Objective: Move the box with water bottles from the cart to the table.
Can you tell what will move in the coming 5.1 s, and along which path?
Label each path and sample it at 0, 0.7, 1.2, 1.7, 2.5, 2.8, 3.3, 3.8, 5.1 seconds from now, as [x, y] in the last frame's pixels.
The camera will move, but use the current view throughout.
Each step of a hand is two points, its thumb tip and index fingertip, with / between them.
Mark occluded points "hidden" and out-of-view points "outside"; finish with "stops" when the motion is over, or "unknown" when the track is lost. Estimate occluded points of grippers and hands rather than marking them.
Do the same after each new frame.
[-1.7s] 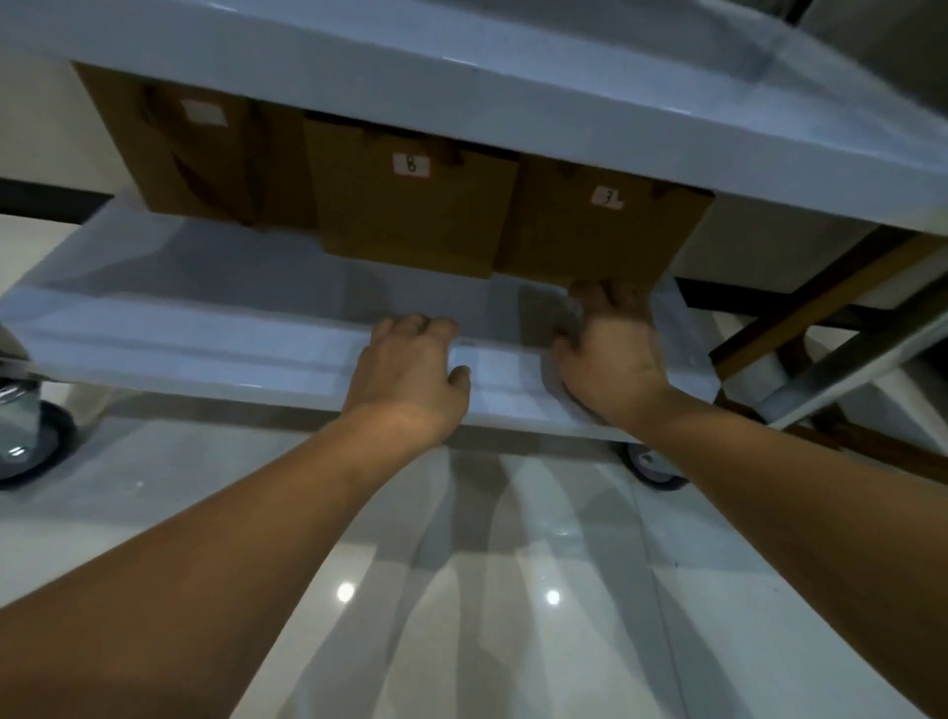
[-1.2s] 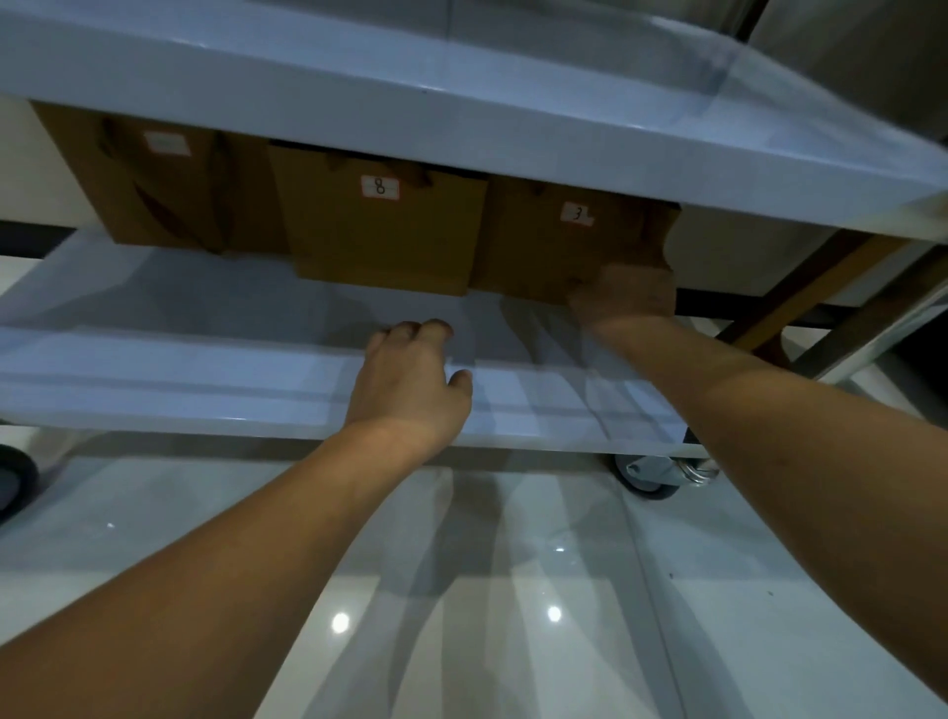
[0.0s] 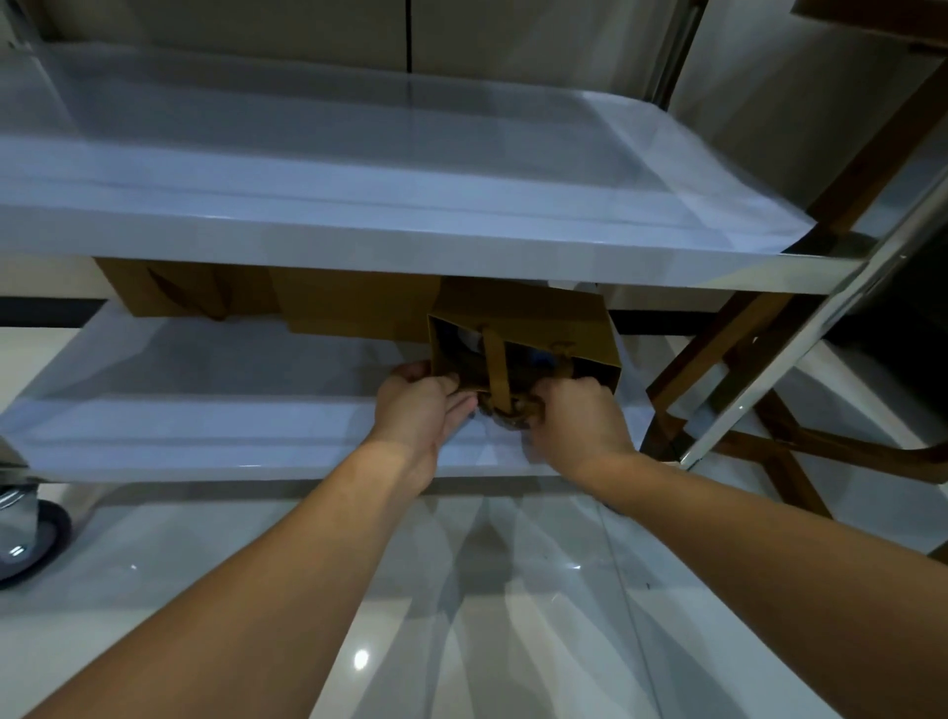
brown paper bag labeled 3: [521, 338] [597, 450] hidden hidden hidden hidden hidden hidden hidden
left hand: [453, 380]/[447, 364] [555, 498]/[509, 504] unknown
right hand: [531, 406]/[533, 412] [680, 486]/[672, 489] unknown

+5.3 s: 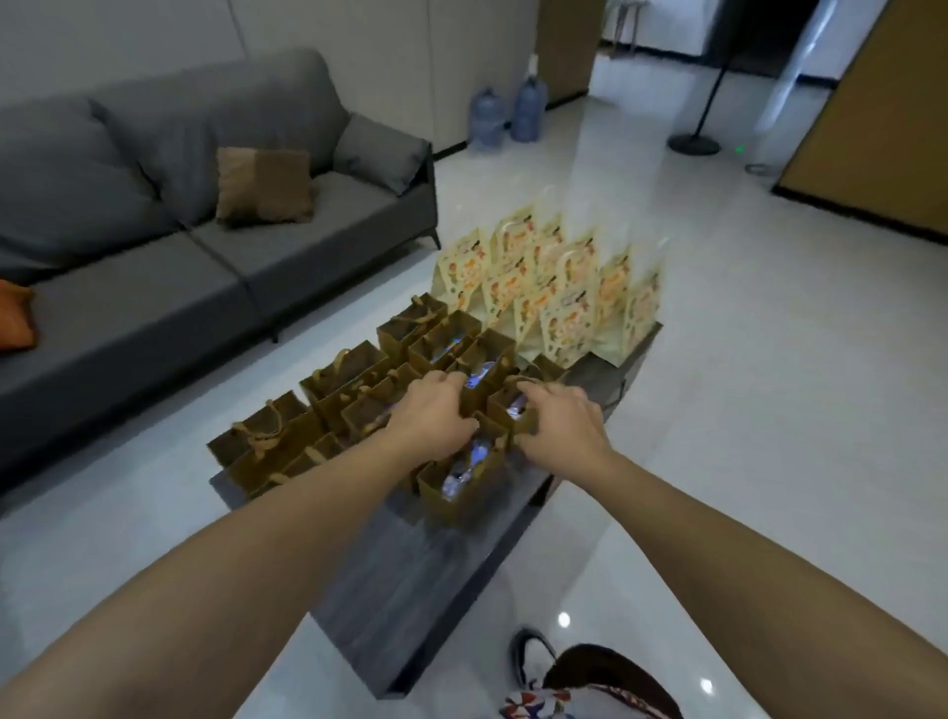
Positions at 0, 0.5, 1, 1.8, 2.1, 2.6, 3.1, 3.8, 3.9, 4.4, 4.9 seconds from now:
left hand: [476, 420]/[462, 375] [934, 471]/[928, 418] outside outside outside outside outside outside outside outside outside
right hand: [515, 434]/[519, 379] outside outside outside outside outside outside outside outside outside outside

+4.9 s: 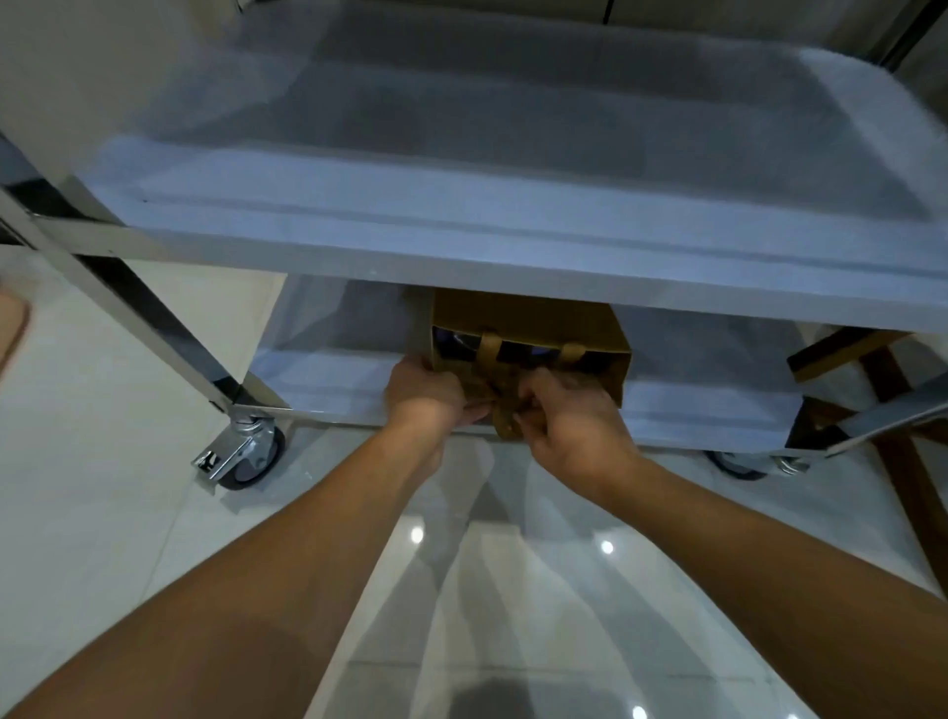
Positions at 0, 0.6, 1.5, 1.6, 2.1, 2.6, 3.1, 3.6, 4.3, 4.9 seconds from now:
brown paper bag labeled 8: [529, 344] [460, 494] hidden hidden hidden hidden hidden hidden hidden hidden
left hand: [449, 384]/[453, 365] [360, 521]/[358, 508] unknown
right hand: [517, 414]/[517, 378] [585, 536]/[547, 538] unknown

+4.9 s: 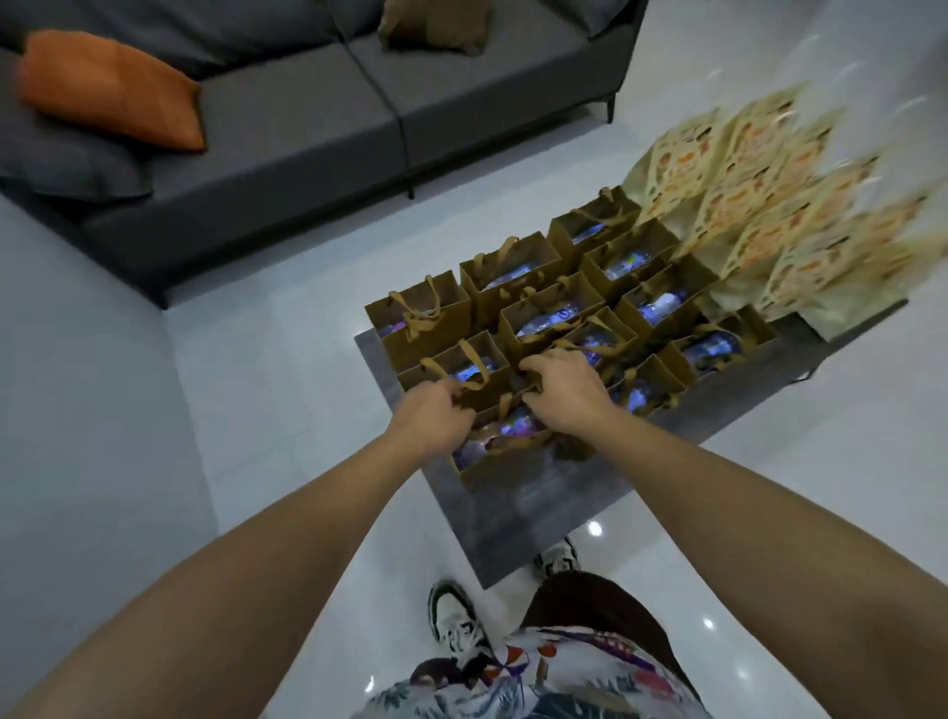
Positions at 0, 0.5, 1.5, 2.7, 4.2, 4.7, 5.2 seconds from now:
left hand: [471, 405]/[467, 398] [873, 433]/[853, 390] outside outside outside outside outside
right hand: [525, 392]/[522, 361] [926, 459]/outside outside outside outside outside outside

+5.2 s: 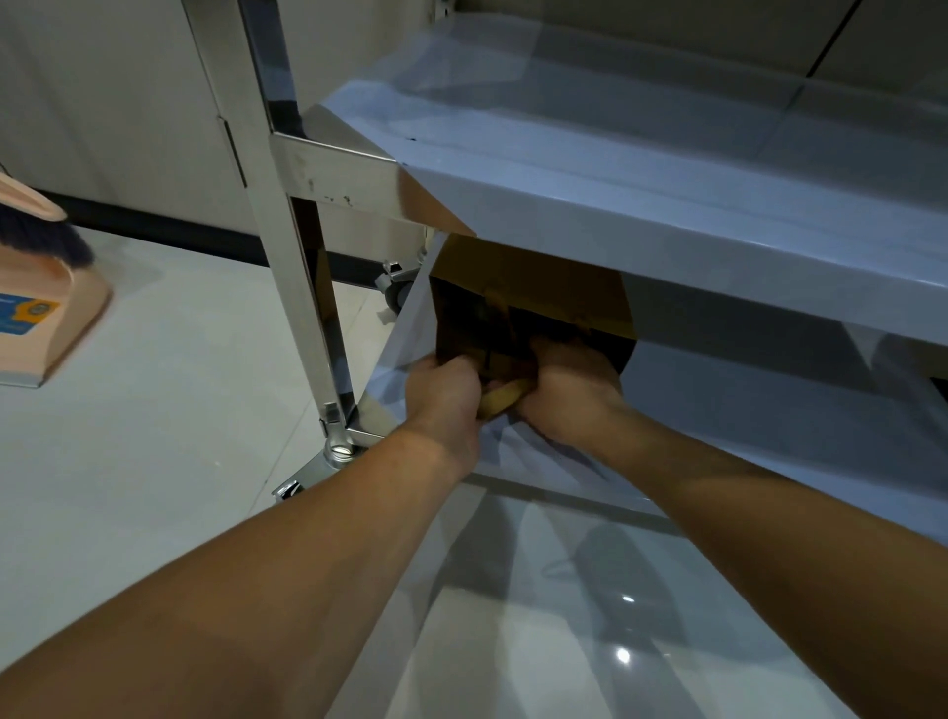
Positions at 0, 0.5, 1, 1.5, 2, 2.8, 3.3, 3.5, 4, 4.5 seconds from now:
brown paper bag with blank label: [530, 308] [537, 328] [524, 439] hidden hidden hidden hidden hidden hidden hidden
left hand: [474, 370]/[477, 349] [471, 370]/[486, 371] [440, 534]/[385, 531] unknown
right hand: [502, 384]/[513, 350] [507, 436]/[521, 453] [594, 553]/[573, 608] unknown

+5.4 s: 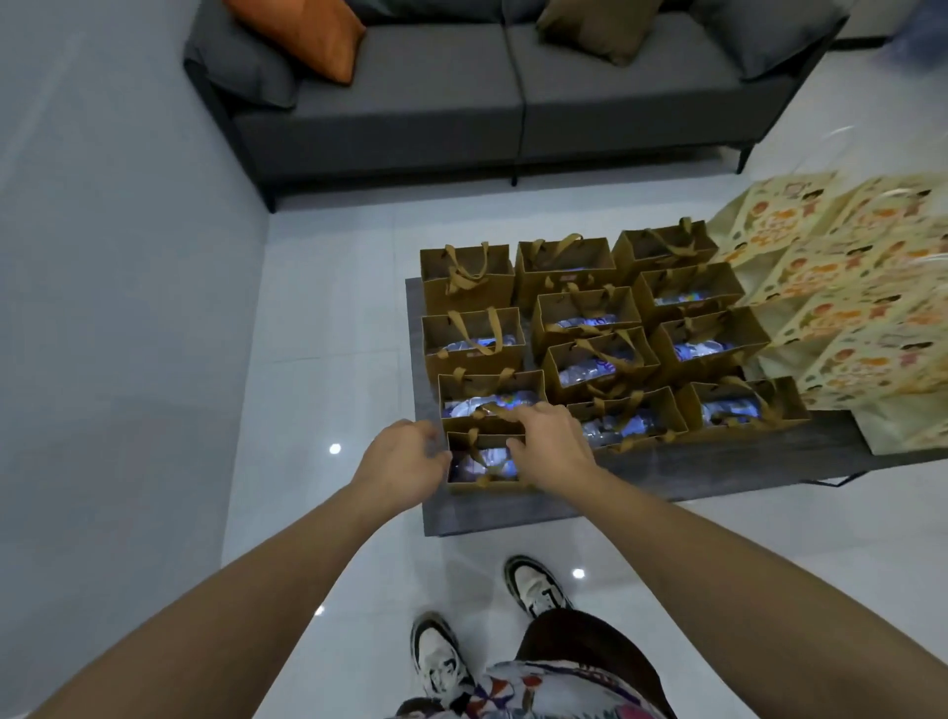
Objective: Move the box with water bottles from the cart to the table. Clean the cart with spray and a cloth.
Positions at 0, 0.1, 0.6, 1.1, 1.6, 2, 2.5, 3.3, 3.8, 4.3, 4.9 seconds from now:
left hand: [449, 446]/[441, 433] [447, 441]/[440, 425] [226, 492]/[200, 471] outside unknown
right hand: [511, 437]/[510, 412] [507, 439]/[507, 410] [300, 442]/[284, 395] outside unknown

